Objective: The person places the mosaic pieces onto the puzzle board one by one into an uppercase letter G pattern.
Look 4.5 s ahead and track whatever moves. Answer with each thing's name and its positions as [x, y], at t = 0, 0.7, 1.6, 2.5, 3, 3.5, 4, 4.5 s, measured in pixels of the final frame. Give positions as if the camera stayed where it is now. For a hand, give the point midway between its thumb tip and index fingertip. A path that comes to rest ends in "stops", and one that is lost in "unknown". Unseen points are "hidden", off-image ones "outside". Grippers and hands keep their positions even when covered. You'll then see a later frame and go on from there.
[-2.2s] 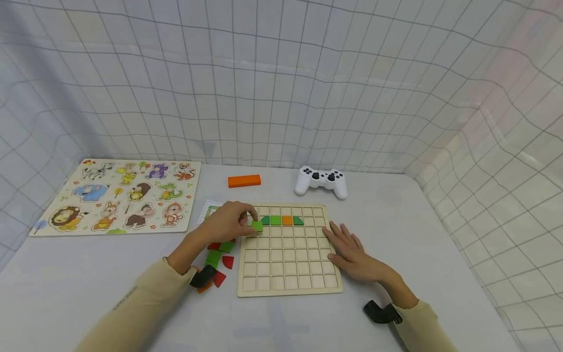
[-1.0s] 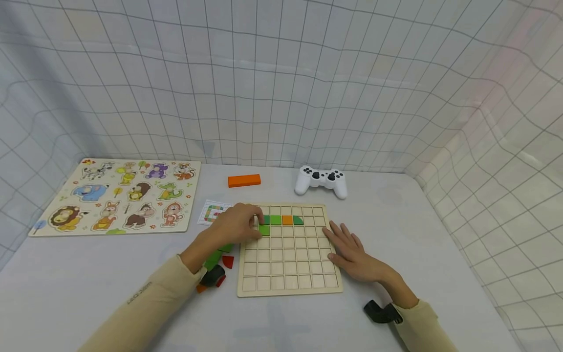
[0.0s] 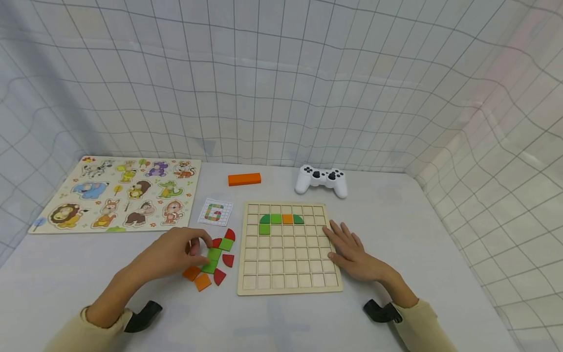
orange square tile: [192, 273] [192, 273] [191, 273] [238, 246] [258, 241] [263, 240] stops
left hand: [203, 256] [179, 271] [181, 273] [227, 248] [247, 241] [251, 240] [251, 239] [235, 242]

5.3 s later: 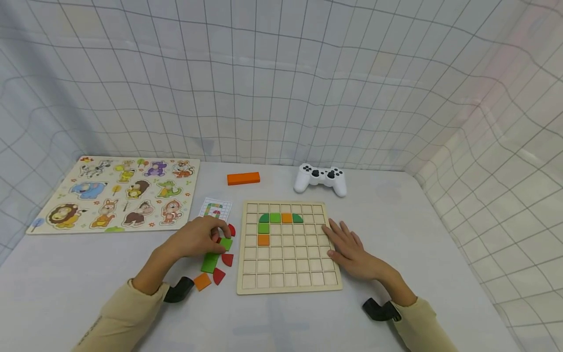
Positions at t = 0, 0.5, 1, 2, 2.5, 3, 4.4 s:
green square tile: [226, 243] [228, 242] [246, 249] [263, 253] stops
left hand: [220, 245] [221, 245] [240, 251] [254, 255] [254, 253] [250, 246] [204, 228]

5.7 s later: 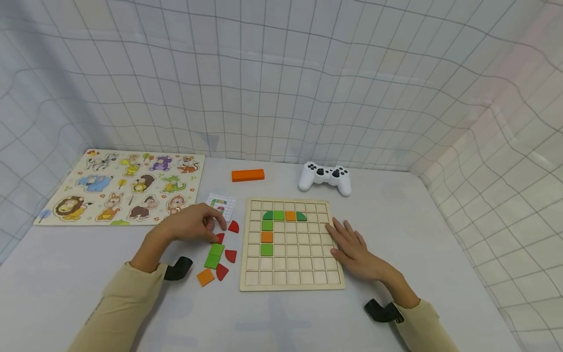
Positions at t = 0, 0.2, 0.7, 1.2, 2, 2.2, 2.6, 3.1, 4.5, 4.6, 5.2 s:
red quarter-circle tile: [219, 238] [218, 237] [217, 237] [206, 230] [251, 255] [260, 259] [268, 262] stops
left hand: [213, 236] [212, 236] [209, 236] [202, 227] [239, 255] [247, 259] [257, 261] [259, 262] [231, 251] [222, 248] [207, 249]

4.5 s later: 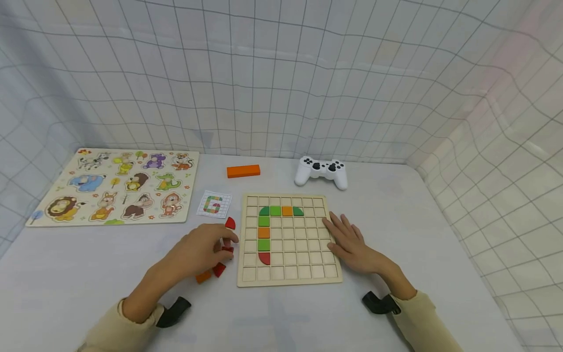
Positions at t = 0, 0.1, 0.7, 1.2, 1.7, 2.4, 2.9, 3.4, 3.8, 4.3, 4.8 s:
green square tile: [212, 247] [212, 247] [212, 247] [213, 247] [210, 243] [229, 242] [257, 252] [276, 256] stops
left hand: [227, 248] [218, 246] [203, 247] [203, 248] [201, 242] [219, 239] [250, 247] [267, 251] [268, 256] [265, 257] [254, 252]

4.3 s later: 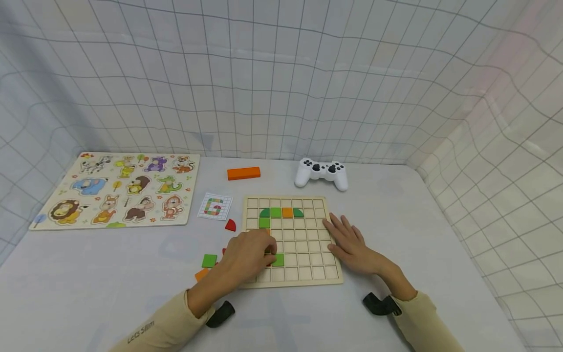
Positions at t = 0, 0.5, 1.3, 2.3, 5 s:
orange square tile: [201, 275] [201, 275] [201, 275] [197, 272] [291, 259]
left hand: [266, 258] [254, 254] [213, 262] [190, 276] [281, 261]

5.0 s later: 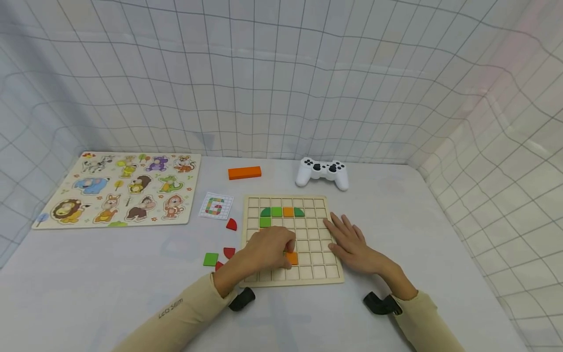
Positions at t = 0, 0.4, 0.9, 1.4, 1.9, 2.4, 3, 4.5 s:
red quarter-circle tile: [231, 225] [231, 225] [231, 225] [231, 225] [231, 222] [262, 234] [296, 247] [304, 257]
left hand: [282, 261] [282, 261] [267, 244] [226, 223] [224, 224] [257, 238] [288, 250] [283, 255]

